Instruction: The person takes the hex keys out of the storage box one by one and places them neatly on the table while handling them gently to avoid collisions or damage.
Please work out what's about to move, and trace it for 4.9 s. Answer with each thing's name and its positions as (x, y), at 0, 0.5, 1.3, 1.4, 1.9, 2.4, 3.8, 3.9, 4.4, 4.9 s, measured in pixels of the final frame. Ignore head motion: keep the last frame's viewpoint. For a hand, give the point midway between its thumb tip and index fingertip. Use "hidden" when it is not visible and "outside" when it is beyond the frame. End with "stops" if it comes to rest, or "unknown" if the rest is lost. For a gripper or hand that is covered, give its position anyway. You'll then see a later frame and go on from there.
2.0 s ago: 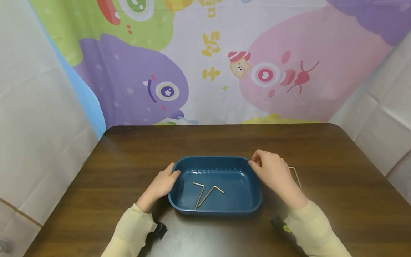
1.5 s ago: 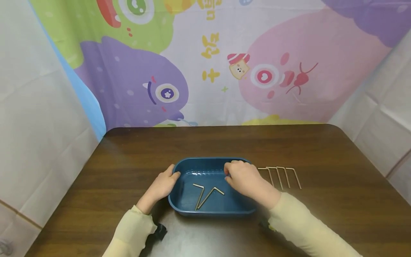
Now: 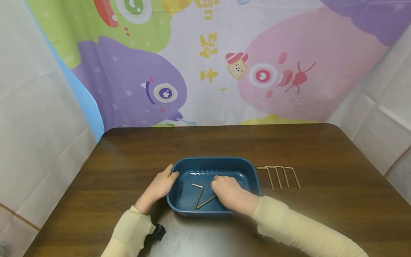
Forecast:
L-shaped metal hex key: (211, 198) (213, 197) (212, 195) (213, 196) (218, 193) (219, 192) (246, 169) (253, 162) (283, 153) (294, 151)
right hand: (214, 185) (216, 185) (215, 188) (215, 188) (218, 188) (222, 183) (242, 165) (247, 161) (275, 145) (286, 146)

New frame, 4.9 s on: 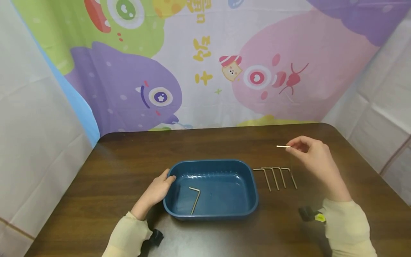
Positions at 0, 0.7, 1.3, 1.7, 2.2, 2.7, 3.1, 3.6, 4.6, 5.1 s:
L-shaped metal hex key: (289, 151) (300, 161) (302, 167) (303, 171) (304, 173) (304, 174) stops
right hand: (281, 147) (288, 152) (291, 158) (292, 162) (292, 165) (293, 166) (293, 167) (294, 166) (283, 152) (269, 155)

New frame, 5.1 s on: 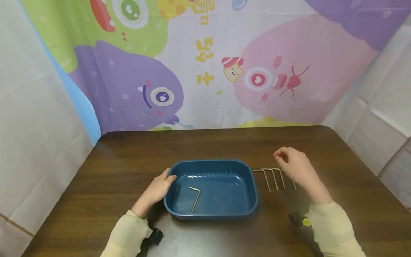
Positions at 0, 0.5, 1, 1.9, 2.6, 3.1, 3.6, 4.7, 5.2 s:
right hand: (270, 156) (261, 159) (251, 164) (233, 173) (212, 181) (199, 187) (191, 191) (190, 199) (196, 200)

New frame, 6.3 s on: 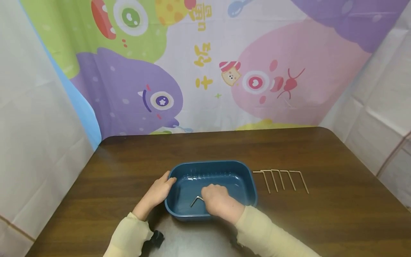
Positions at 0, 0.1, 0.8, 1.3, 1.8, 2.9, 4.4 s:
L-shaped metal hex key: (201, 199) (201, 199) (200, 195) (204, 190) (207, 182) (232, 161) (260, 155)
right hand: (207, 198) (207, 198) (206, 193) (208, 187) (213, 184) (234, 164) (262, 160)

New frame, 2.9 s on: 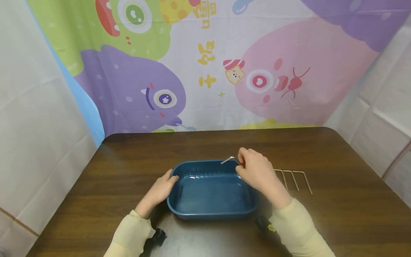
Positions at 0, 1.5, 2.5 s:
L-shaped metal hex key: (235, 161) (265, 155) hidden
right hand: (237, 164) (265, 160) unknown

